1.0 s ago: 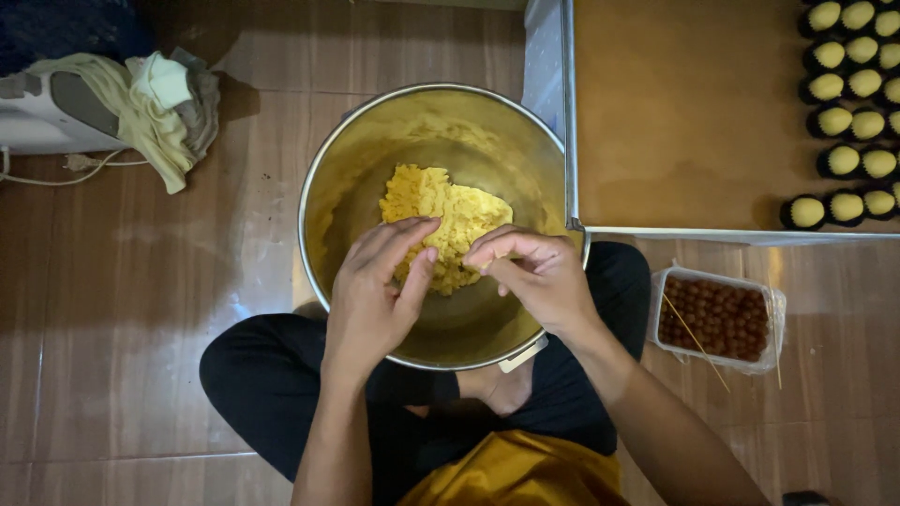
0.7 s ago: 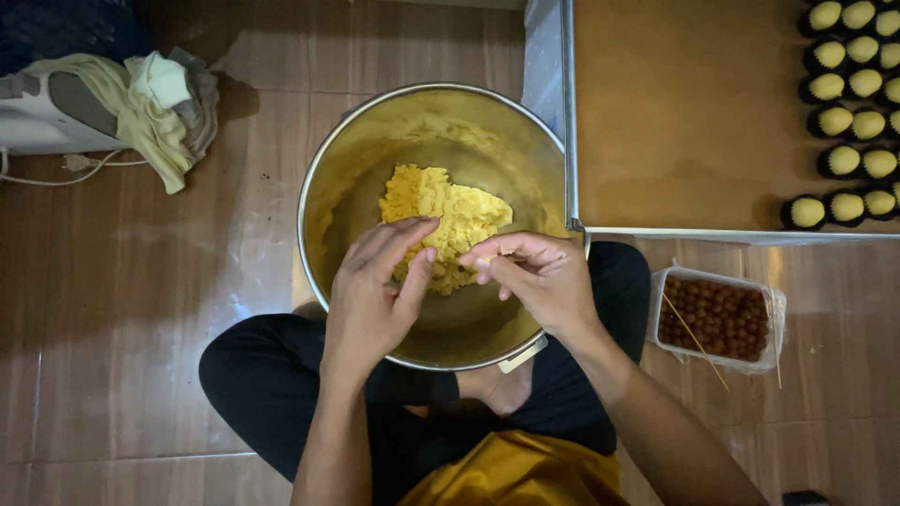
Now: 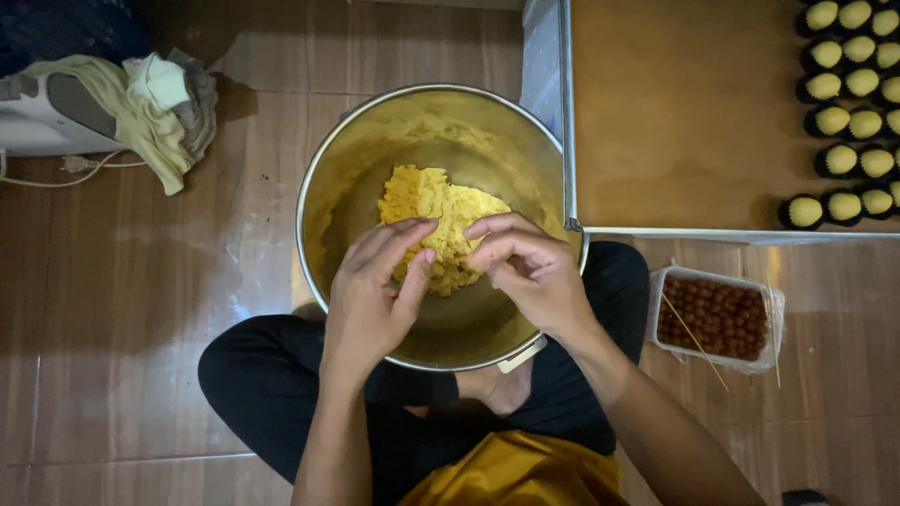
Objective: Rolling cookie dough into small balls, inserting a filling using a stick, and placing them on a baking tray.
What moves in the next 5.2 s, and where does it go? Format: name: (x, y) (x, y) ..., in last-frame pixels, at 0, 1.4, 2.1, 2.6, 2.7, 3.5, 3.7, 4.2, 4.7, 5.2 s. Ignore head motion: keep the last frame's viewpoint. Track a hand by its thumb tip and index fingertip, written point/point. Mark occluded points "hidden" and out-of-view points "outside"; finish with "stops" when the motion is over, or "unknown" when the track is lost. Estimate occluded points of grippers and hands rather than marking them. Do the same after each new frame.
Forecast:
left hand: (430, 255)/(430, 223) (428, 256)/(430, 223) (455, 258)/(429, 200) (354, 227)/(416, 207) (362, 229)/(413, 215) (402, 240)/(426, 186) (423, 213)/(439, 171) (359, 210)/(428, 194) (349, 205)/(404, 181) (431, 264)/(390, 179)
right hand: (486, 268)/(476, 263) (475, 264)/(464, 251) (547, 216)/(447, 223) (420, 258)/(423, 183) (409, 274)/(401, 210) (459, 205)/(419, 196) (505, 207)/(402, 237) (419, 254)/(420, 188) (428, 252)/(427, 157) (458, 299)/(447, 240)

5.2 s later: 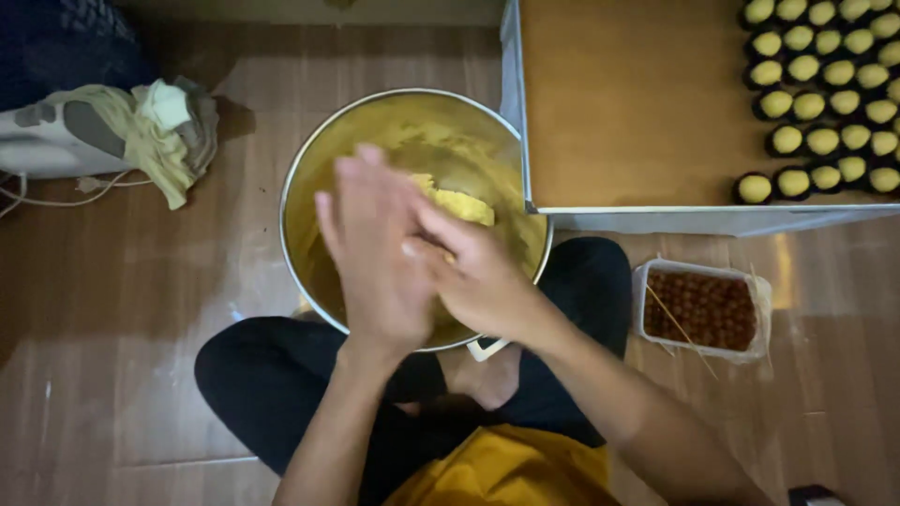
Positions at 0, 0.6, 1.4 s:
left hand: (377, 229)/(344, 159) (387, 203)/(360, 155) (298, 218)/(375, 191)
right hand: (420, 275)/(412, 224) (475, 207)/(414, 132) (374, 257)/(385, 172)

